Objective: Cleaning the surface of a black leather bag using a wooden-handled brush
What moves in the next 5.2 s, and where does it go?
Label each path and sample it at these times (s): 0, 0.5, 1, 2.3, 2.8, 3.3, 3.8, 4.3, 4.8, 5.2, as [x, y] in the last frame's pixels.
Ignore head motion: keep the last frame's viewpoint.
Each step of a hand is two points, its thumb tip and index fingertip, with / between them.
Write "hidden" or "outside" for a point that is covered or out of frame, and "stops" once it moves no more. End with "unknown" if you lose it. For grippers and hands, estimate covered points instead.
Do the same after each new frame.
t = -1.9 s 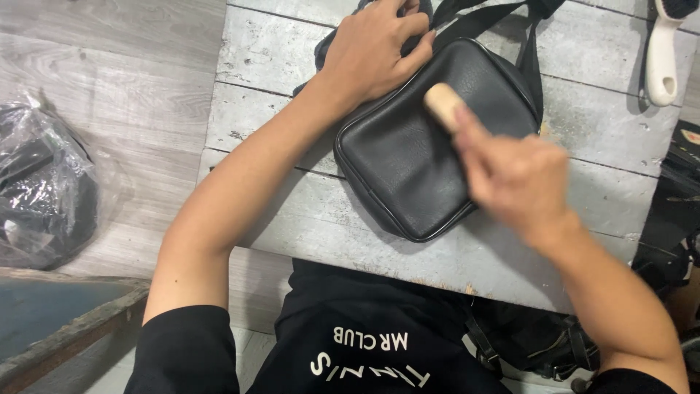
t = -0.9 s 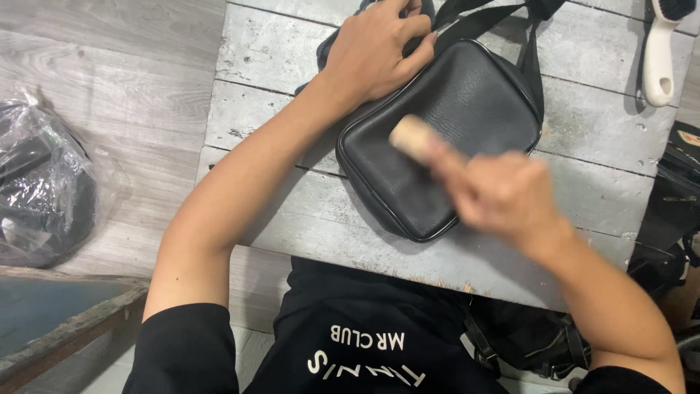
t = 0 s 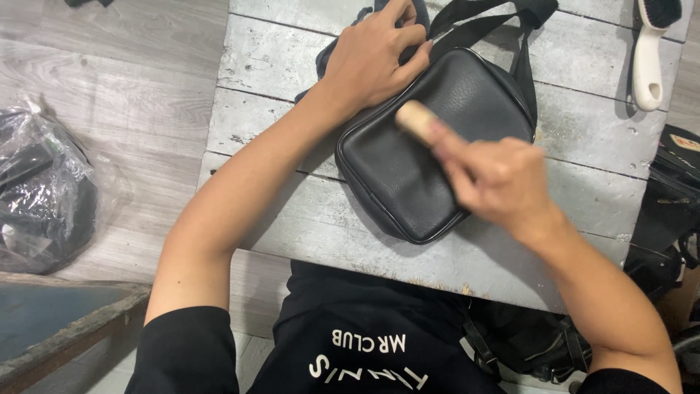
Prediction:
wooden-handled brush: [422, 125] [463, 100] [430, 126] [411, 153] [428, 139] [406, 172] [415, 167] [450, 123] [460, 113] [444, 129]
right hand: [446, 149]/[432, 124] [473, 129]/[462, 100] [451, 159]/[435, 128] [446, 163]/[430, 138] [448, 173]/[432, 141] [434, 192]/[417, 169] [454, 177]/[431, 158] [472, 148]/[462, 120] [475, 145]/[460, 116] [464, 162]/[449, 134]

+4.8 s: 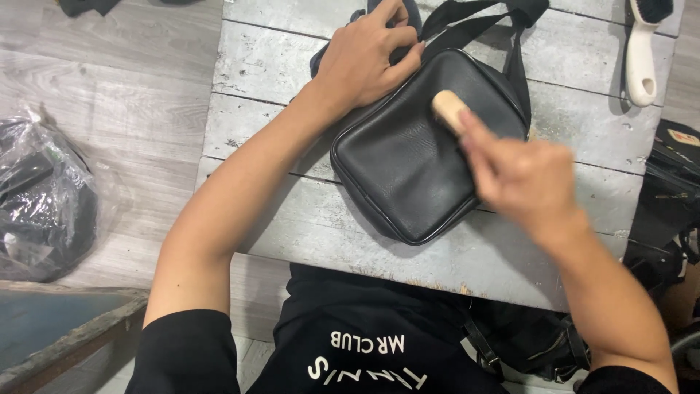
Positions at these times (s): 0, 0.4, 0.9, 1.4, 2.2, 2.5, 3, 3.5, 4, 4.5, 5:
wooden-handled brush: [454, 114] [438, 129] [403, 173] [413, 155] [404, 166] [469, 98] [461, 102] [434, 134] [393, 188] [402, 174] [450, 115]
dark gray cloth: [367, 46] [367, 45] [373, 43] [357, 73] [355, 76] [357, 69] [355, 73] stops
left hand: [421, 46]/[403, 54] [421, 46]/[404, 53] [419, 34]/[405, 42] [414, 32]/[404, 53] [416, 35]/[399, 42] [400, 2]/[388, 24] [403, 23]/[393, 34] stops
right hand: [469, 145]/[453, 117] [459, 162]/[443, 134] [438, 185]/[419, 164] [453, 165]/[427, 150] [435, 179]/[418, 155] [481, 126]/[475, 95] [473, 139]/[462, 108] [455, 163]/[445, 133] [429, 197]/[410, 179] [440, 181]/[419, 157] [470, 146]/[459, 117]

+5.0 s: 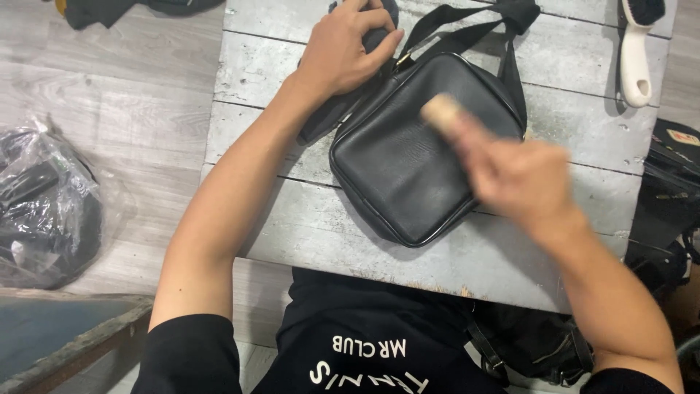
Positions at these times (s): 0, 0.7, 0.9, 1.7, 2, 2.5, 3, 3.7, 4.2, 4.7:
wooden-handled brush: [448, 118] [395, 184] [393, 169] [395, 175] [401, 169] [414, 150] [474, 84] stops
dark gray cloth: [353, 81] [354, 76] [354, 75] [352, 76] [353, 77] [353, 78] [351, 53] [357, 172] [367, 133] [368, 138]
left hand: [400, 34]/[390, 41] [422, 74]/[390, 54] [421, 72]/[390, 53] [419, 71]/[389, 54] [420, 73]/[391, 53] [420, 68]/[392, 53] [370, 41]/[350, 14] [377, 171]/[391, 187] [405, 132]/[403, 147] [416, 143]/[408, 150]
right hand: [469, 149]/[457, 120] [430, 200]/[411, 180] [417, 190]/[404, 170] [419, 197]/[406, 173] [425, 193]/[411, 170] [436, 178]/[425, 148] [487, 111]/[491, 78] stops

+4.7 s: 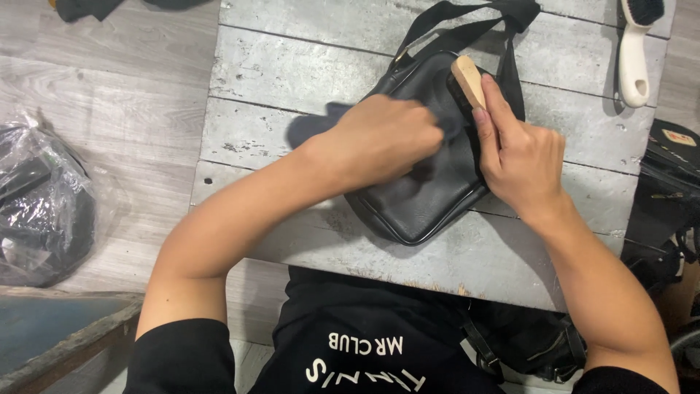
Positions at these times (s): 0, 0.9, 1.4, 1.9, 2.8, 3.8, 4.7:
dark gray cloth: [365, 137] [358, 140] [358, 161] [371, 147] [354, 120] [396, 112] [404, 136]
left hand: [413, 142]/[406, 150] [381, 153]/[384, 160] [378, 172]/[389, 175] [413, 148]/[414, 152] [399, 126]/[397, 138] [446, 121]/[444, 129] [455, 157]/[457, 157]

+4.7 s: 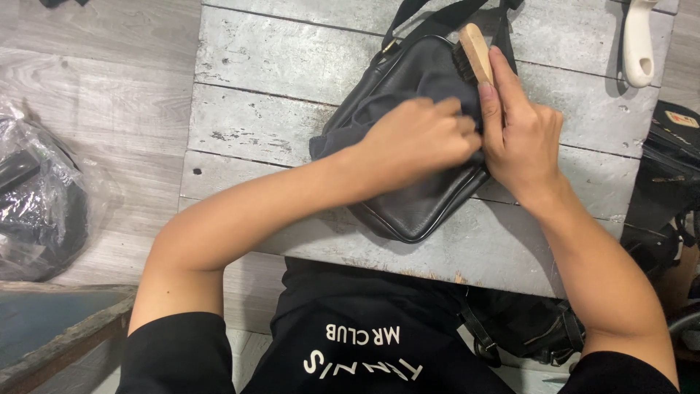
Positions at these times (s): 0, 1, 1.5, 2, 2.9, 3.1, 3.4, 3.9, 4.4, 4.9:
wooden-handled brush: [477, 57] [464, 67] [430, 116] [436, 111] [434, 103] [433, 108] [434, 108] [416, 133] [401, 153] [429, 113]
dark gray cloth: [399, 123] [341, 80] [347, 62] [345, 62] [338, 68] stops
left hand: [453, 143]/[454, 143] [390, 44]/[388, 18] [413, 45]/[401, 41] [408, 40]/[398, 39] [402, 29]/[392, 19] [402, 32]/[389, 26] [377, 17]/[387, 19] [390, 25]/[385, 30] stops
right hand: [488, 89]/[495, 50] [476, 96]/[483, 59] [449, 140]/[444, 106] [451, 139]/[456, 98] [451, 128]/[451, 95] [452, 129]/[447, 98] [453, 129]/[447, 99] [435, 157]/[429, 121] [425, 174]/[413, 145] [447, 138]/[443, 104]

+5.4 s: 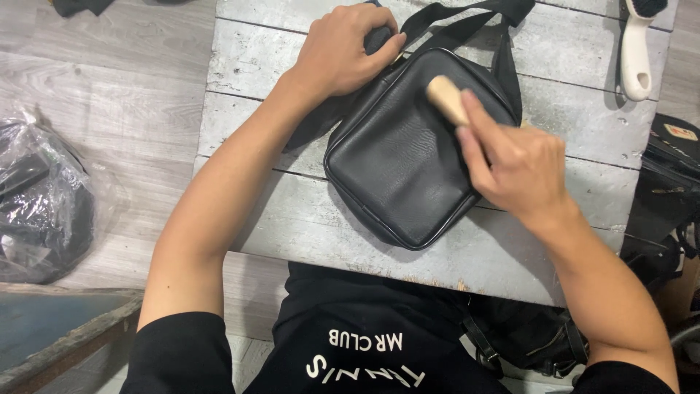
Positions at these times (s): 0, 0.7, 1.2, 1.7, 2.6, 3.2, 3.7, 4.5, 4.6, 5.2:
wooden-handled brush: [450, 103] [399, 170] [395, 180] [418, 146] [399, 186] [442, 124] [437, 127] [448, 120] [407, 173] [439, 134]
left hand: [401, 38]/[390, 41] [401, 37]/[392, 41] [400, 37]/[392, 43] [402, 38]/[393, 41] [415, 47]/[392, 45] stops
right hand: [467, 130]/[468, 95] [426, 191]/[412, 164] [418, 198]/[407, 172] [435, 165]/[431, 138] [421, 197]/[428, 184] [457, 142]/[479, 158] [451, 154]/[479, 167] [462, 143]/[491, 164] [422, 192]/[454, 205] [454, 155]/[485, 173]

